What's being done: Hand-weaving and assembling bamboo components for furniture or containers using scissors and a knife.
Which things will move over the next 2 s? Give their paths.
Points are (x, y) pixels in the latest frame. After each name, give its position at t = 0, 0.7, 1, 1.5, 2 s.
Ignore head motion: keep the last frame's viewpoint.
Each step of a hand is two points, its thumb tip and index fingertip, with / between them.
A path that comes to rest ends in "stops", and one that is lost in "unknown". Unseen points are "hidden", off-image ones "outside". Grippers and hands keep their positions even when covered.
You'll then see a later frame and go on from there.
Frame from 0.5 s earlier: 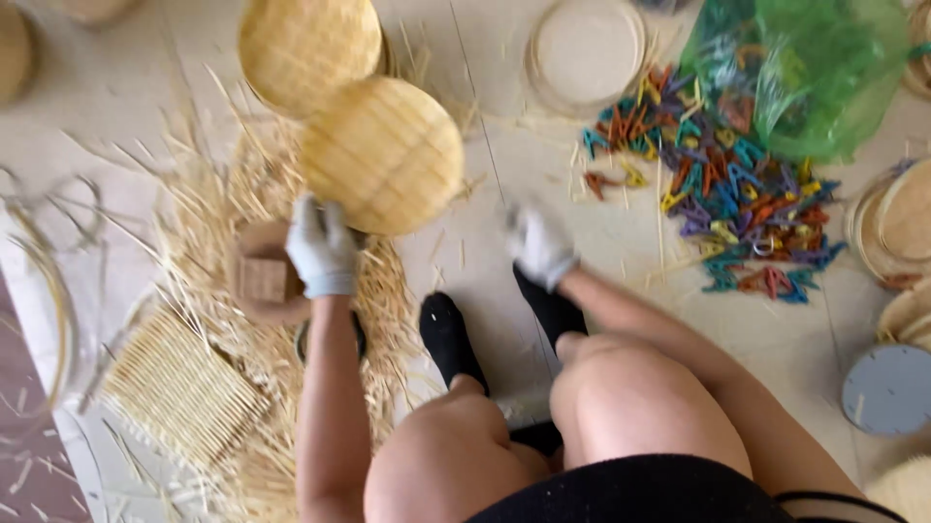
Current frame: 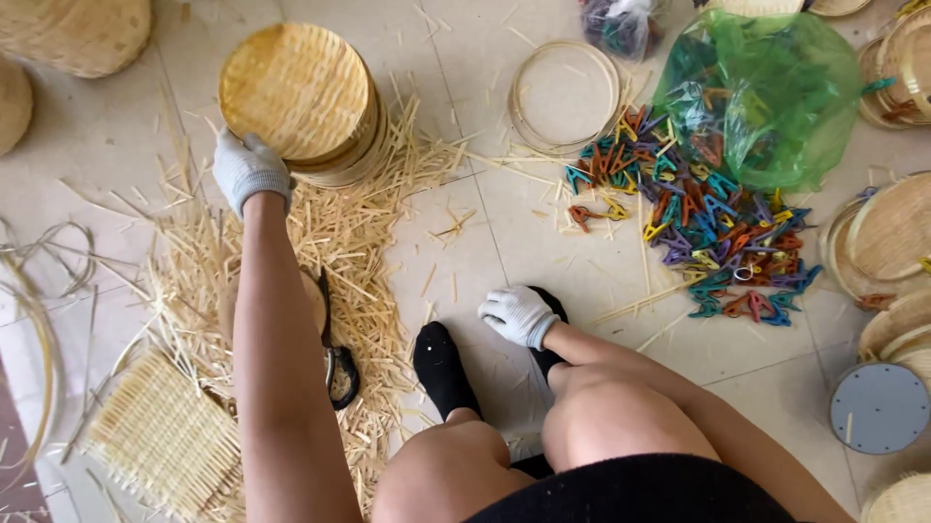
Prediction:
round woven bamboo tray: (294, 92) (338, 107) stops
left hand: (248, 137)/(242, 135) (231, 411)/(197, 423) (236, 395)/(193, 427) (228, 430)/(196, 439) (245, 436)/(244, 446)
right hand: (486, 320)/(486, 316) (487, 307)/(486, 304) (487, 310)/(484, 306) (485, 308)/(483, 304) (483, 301)/(480, 298)

